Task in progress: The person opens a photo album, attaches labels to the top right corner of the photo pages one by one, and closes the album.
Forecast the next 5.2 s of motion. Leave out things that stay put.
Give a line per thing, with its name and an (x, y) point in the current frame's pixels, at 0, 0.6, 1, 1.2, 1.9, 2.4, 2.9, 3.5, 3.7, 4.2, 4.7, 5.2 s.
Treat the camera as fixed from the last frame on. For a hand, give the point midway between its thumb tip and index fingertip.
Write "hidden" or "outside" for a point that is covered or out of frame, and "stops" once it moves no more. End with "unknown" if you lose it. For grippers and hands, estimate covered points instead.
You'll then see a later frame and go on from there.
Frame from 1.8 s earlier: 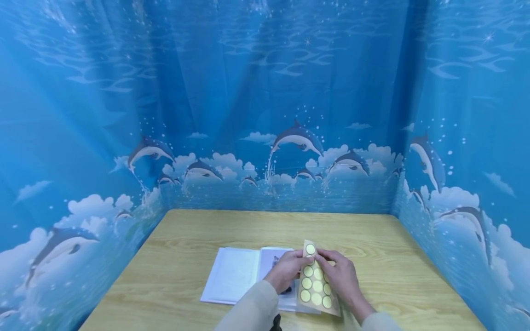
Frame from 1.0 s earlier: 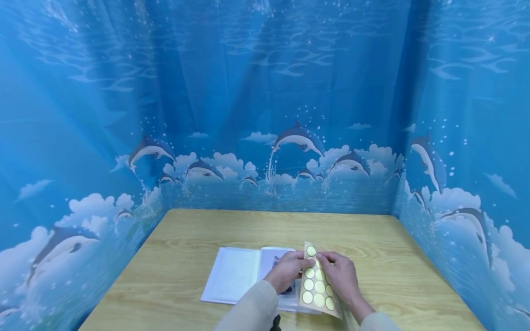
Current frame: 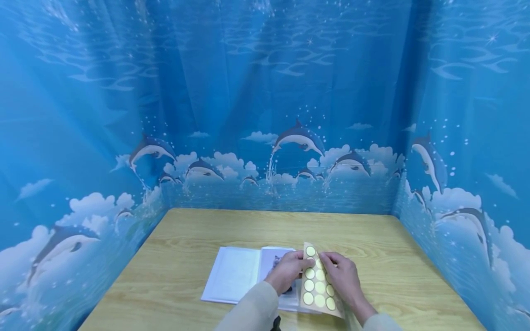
sheet of round gold stickers: (319, 283) (319, 284) (319, 281) (321, 280) (333, 290) (341, 292) stops
round gold sticker: hidden hidden (329, 255) (333, 253) (336, 249) (332, 249) (324, 252) (304, 250) (299, 251) (296, 251) (295, 250) (291, 250)
left hand: (315, 262) (316, 263) (314, 264) (313, 264) (328, 274) (313, 265) (282, 267) (283, 278) stops
right hand: (319, 255) (320, 255) (327, 254) (332, 251) (339, 248) (336, 249) (325, 250) (307, 250) (301, 250) (297, 251) (295, 250) (291, 250)

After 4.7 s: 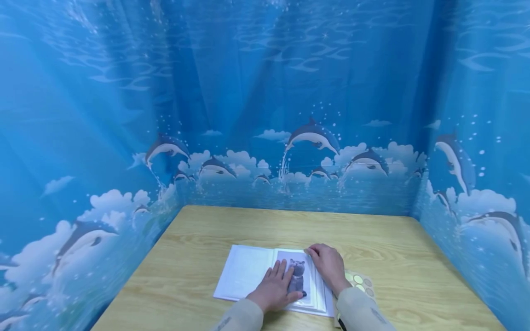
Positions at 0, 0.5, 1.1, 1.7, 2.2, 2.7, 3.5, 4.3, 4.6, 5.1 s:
right hand: (307, 251) (303, 250) (302, 258) (302, 257) (297, 267) (299, 263) (302, 267) (309, 271) (310, 272) unknown

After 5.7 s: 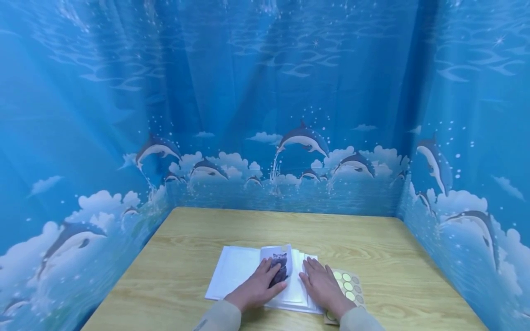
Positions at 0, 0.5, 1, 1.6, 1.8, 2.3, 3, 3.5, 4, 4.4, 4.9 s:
left hand: (282, 275) (284, 285) (289, 288) (272, 278) (262, 275) (242, 272) (225, 275) stops

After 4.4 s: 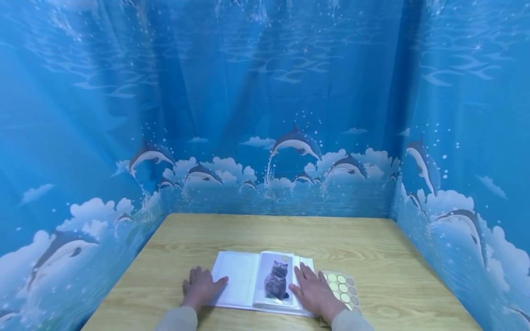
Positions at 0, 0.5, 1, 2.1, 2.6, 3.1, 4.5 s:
white photo album: (259, 280) (259, 281) (259, 280) (262, 279) (269, 277) (278, 278) (295, 280)
left hand: (217, 278) (216, 277) (213, 273) (224, 258) (247, 257) (273, 256) (286, 276)

